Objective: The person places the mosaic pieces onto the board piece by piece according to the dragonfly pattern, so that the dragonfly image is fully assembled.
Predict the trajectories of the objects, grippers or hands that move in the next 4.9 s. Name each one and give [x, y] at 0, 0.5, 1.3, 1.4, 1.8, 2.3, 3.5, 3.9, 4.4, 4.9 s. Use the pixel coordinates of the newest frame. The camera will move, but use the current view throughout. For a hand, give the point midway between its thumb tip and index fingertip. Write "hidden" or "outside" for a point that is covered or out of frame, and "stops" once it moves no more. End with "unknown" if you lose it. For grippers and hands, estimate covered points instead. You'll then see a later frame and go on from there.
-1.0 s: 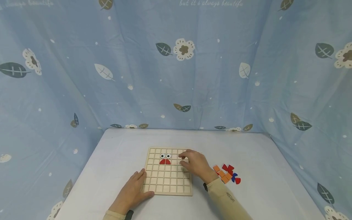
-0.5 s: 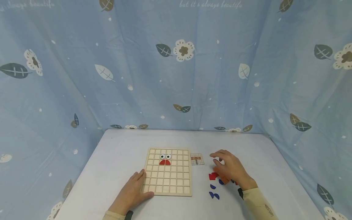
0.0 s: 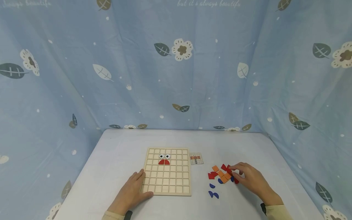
red quarter-circle mosaic piece: [236, 182] [237, 180] [237, 181] [236, 181] [234, 182] [224, 179] [173, 166] [169, 167] stops
right hand: [231, 174] [236, 185] [236, 187] [236, 187] [234, 187] [222, 183] [171, 169] [167, 170] stops

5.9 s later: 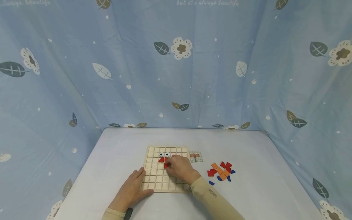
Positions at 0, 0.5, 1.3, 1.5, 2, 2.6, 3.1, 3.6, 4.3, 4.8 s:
red quarter-circle mosaic piece: [228, 169] [228, 169] [228, 169] [228, 169] [228, 169] [229, 168] [229, 168] [229, 168] [210, 163] [192, 163]
right hand: [165, 168] [177, 166] [219, 170] [228, 172] [229, 174] [229, 174] [229, 174] [229, 172] [210, 166] [191, 167]

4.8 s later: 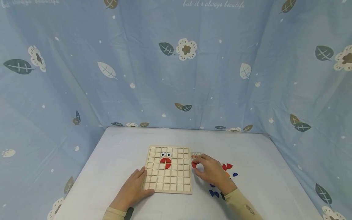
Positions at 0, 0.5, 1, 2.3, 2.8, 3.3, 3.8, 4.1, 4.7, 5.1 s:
red quarter-circle mosaic piece: [194, 164] [177, 164] [165, 164] [163, 165] stops
right hand: [193, 168] [176, 167] [163, 165] [160, 168] [160, 167] [167, 166] [183, 168] [196, 167] [214, 170] [215, 170]

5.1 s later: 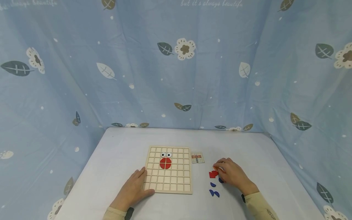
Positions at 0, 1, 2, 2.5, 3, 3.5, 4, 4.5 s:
orange square mosaic piece: [216, 167] [214, 166] [212, 165] [200, 160] [185, 159] [176, 159] stops
right hand: [215, 170] [214, 169] [212, 168] [199, 163] [183, 162] [174, 162] stops

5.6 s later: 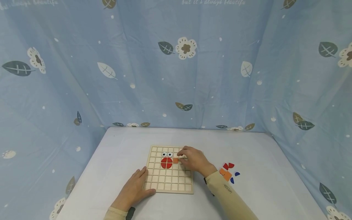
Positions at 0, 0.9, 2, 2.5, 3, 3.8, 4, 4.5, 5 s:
orange square mosaic piece: [222, 172] hidden [222, 172] [222, 171] [222, 171] [217, 166] [213, 164] [204, 161] [193, 161]
right hand: [177, 160] [211, 167] [221, 175] [221, 174] [221, 174] [216, 169] [212, 167] [203, 165] [191, 163]

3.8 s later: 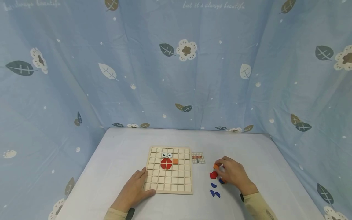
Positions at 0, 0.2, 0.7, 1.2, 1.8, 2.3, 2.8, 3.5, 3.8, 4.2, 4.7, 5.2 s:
orange square mosaic piece: [216, 167] [212, 164] [203, 162] [193, 161] [181, 163] [177, 165] [176, 166] stops
right hand: [215, 170] [212, 168] [203, 165] [191, 164] [179, 165] [174, 169] [173, 168] [172, 169] [176, 167] [189, 165] [213, 170] [223, 182]

